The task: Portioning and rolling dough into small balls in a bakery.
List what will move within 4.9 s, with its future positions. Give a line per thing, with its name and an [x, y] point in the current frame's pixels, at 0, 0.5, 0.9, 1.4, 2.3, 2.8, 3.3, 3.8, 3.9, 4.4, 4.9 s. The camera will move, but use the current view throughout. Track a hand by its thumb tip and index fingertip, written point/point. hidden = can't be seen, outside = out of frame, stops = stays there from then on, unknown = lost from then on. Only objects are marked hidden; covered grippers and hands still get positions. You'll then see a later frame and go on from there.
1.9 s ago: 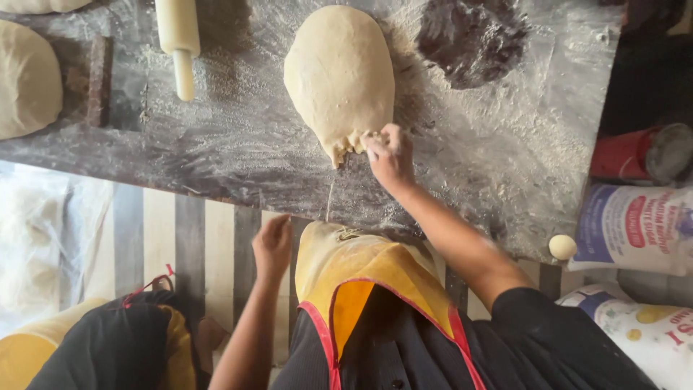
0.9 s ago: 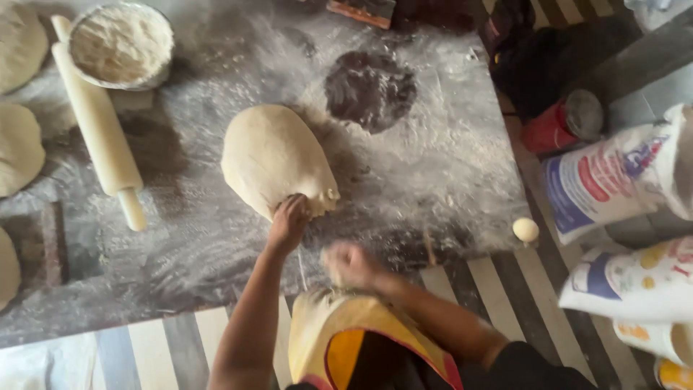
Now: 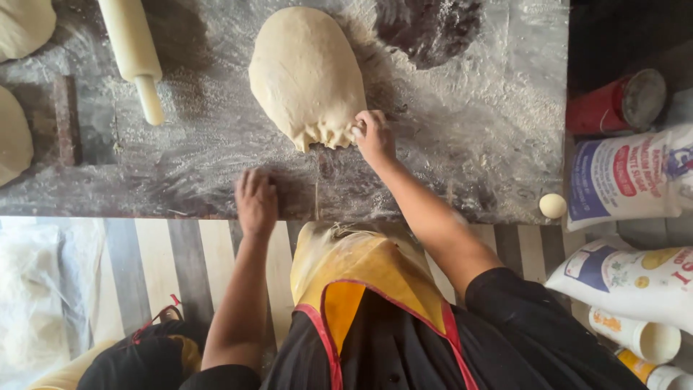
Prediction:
small dough ball: [308, 196] [288, 187] hidden hidden hidden hidden hidden hidden hidden hidden [260, 193]
left hand: [272, 186]/[267, 173] [285, 179]/[281, 169] [260, 198]/[254, 189] [270, 203]/[272, 202] [281, 186]/[275, 175] [243, 199]/[228, 190] [268, 201]/[267, 196] [286, 192]/[281, 188] [274, 182]/[271, 180] [260, 185]/[256, 184] [247, 197]/[230, 181]
right hand: [357, 128]/[360, 120] [326, 170]/[312, 167] [347, 172]/[341, 163] [299, 157]/[297, 152] [333, 175]/[327, 154] [352, 165]/[350, 152] [350, 199]/[351, 177] [345, 193]/[348, 176] [336, 177]/[337, 166] [299, 142]/[298, 140] [324, 211]/[320, 209]

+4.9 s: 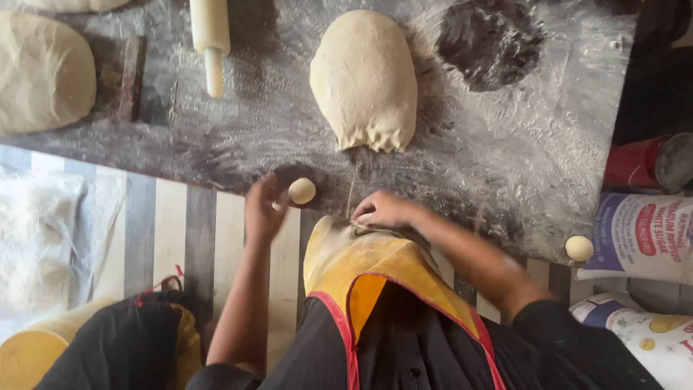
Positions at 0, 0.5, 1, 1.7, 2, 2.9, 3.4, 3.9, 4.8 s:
small dough ball: [302, 191] [312, 174] hidden hidden hidden [293, 189] [319, 181] [308, 183] [289, 185]
left hand: [290, 192]/[276, 175] [314, 182]/[307, 166] [291, 178]/[290, 178] [302, 173]/[299, 173] [316, 183]/[313, 180] [308, 204]/[281, 175] [321, 178]/[314, 167] [299, 179]/[294, 177] [284, 189]/[266, 170]
right hand: [358, 219]/[354, 216] [360, 186]/[354, 164] [363, 195]/[366, 179] [344, 153]/[340, 157] [361, 177]/[357, 174] [348, 185]/[347, 185] [374, 183]/[360, 166] [382, 207]/[377, 196] [403, 204]/[396, 197]

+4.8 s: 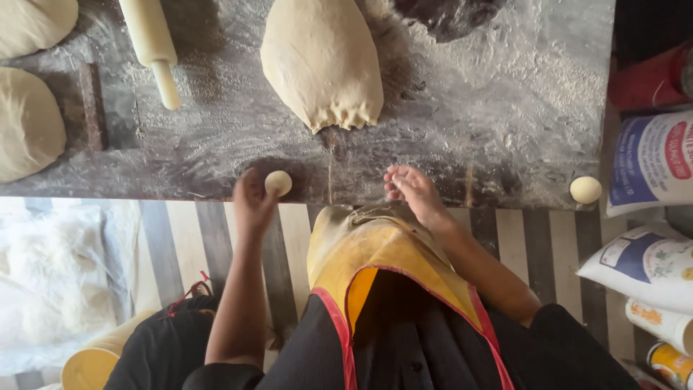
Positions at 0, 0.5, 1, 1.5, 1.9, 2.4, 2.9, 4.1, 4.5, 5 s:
small dough ball: [278, 183] [460, 166] [552, 167] [665, 167] [575, 184] [554, 182] hidden [568, 185] stops
left hand: [274, 188]/[254, 172] [493, 186]/[501, 165] [610, 192]/[609, 174] [663, 151]/[672, 140] [558, 200]/[575, 169] [451, 230]/[452, 213] [387, 233]/[384, 224] [388, 124]/[388, 113] [351, 141]/[352, 127] [293, 180]/[289, 169]
right hand: [396, 180]/[389, 174] [517, 148]/[462, 119] [630, 178]/[591, 130] [643, 182]/[604, 150] [600, 234]/[589, 225] [537, 191]/[543, 168] [533, 177]/[537, 158] [349, 211]/[346, 209] [401, 151]/[379, 135] [356, 167]/[364, 150]

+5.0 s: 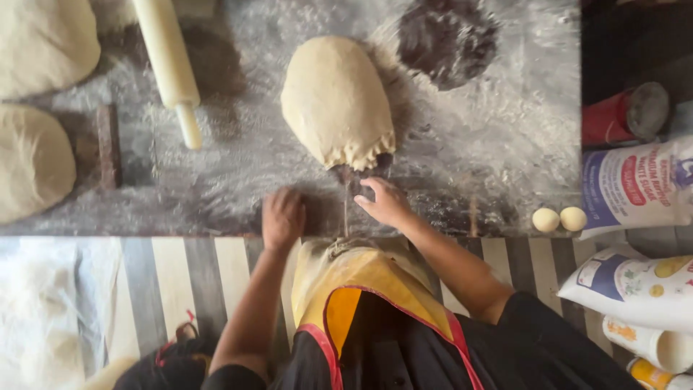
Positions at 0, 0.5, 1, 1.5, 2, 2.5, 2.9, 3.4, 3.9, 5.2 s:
small dough ball: hidden hidden hidden hidden hidden [282, 207] [283, 196] hidden hidden [289, 219]
left hand: [299, 207]/[296, 197] [285, 200]/[282, 201] [280, 211]/[276, 206] [305, 217]/[302, 208] [301, 198]/[298, 197] [280, 196]/[265, 182] [298, 202]/[286, 181] [272, 211]/[265, 204] [310, 213]/[304, 202] [308, 221]/[291, 195]
right hand: [359, 195]/[365, 179] [359, 214]/[361, 188] [359, 208]/[360, 185] [358, 209]/[360, 186] [362, 197]/[365, 181] [356, 161]/[352, 159] [346, 227]/[338, 221] [379, 196]/[378, 179] [359, 212]/[359, 198] [361, 211]/[357, 201]

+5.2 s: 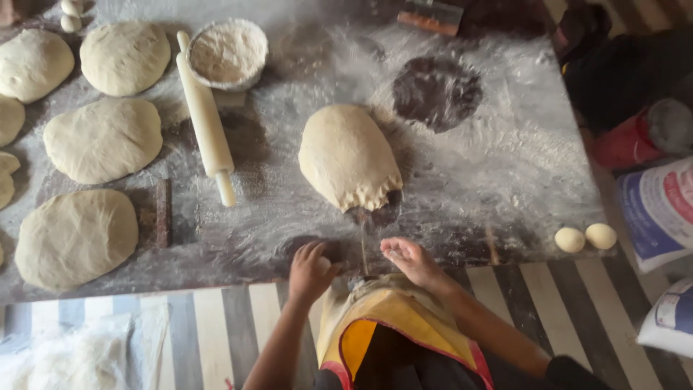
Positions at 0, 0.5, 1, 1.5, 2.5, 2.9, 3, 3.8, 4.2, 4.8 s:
small dough ball: [322, 264] [429, 242] [579, 193] [607, 200] [620, 180] [610, 188] [609, 186] [587, 175] stops
small dough ball: hidden hidden hidden hidden hidden hidden hidden hidden [390, 215] [418, 197]
left hand: [340, 268]/[324, 245] [432, 249]/[427, 223] [554, 217]/[555, 197] [585, 212]/[584, 197] [467, 232]/[468, 224] [437, 265]/[435, 258] [432, 264]/[432, 256] [396, 183]/[397, 178] [397, 190]/[397, 179] [410, 201]/[406, 184]
right hand: [388, 254]/[384, 246] [445, 201]/[409, 195] [586, 188]/[534, 158] [590, 206]/[554, 182] [568, 197]/[579, 171] [573, 202]/[574, 182] [564, 193]/[566, 179] [381, 196]/[382, 190] [387, 213]/[387, 208] [442, 199]/[427, 192]

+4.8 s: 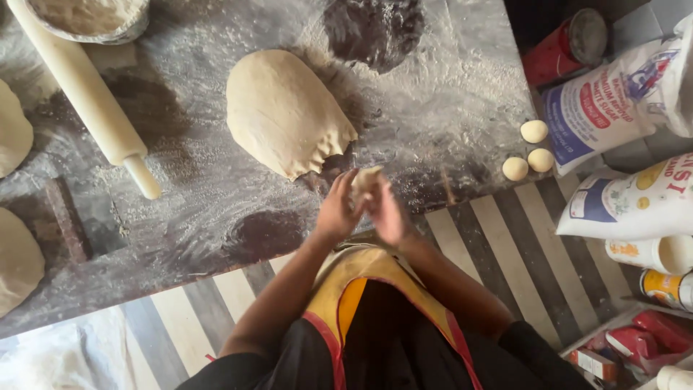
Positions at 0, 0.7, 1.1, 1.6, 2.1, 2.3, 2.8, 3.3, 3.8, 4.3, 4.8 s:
small dough ball: [365, 184] hidden hidden hidden hidden hidden hidden [287, 237] [290, 217] hidden hidden
left hand: [357, 191]/[350, 171] [268, 232]/[266, 221] [271, 232]/[269, 225] [267, 244]/[258, 237] [293, 240]/[293, 235] [278, 236]/[274, 231] [284, 235]/[278, 229] [290, 229]/[283, 218] [295, 220]/[287, 209] [265, 234]/[252, 228] [282, 226]/[275, 220]
right hand: [390, 184]/[373, 176] [324, 188]/[322, 183] [323, 196]/[323, 182] [321, 175]/[320, 168] [326, 193]/[326, 191] [337, 193]/[335, 186] [342, 200]/[342, 186] [316, 178]/[317, 178] [324, 214]/[311, 217] [351, 209]/[351, 189] [344, 250]/[341, 222]

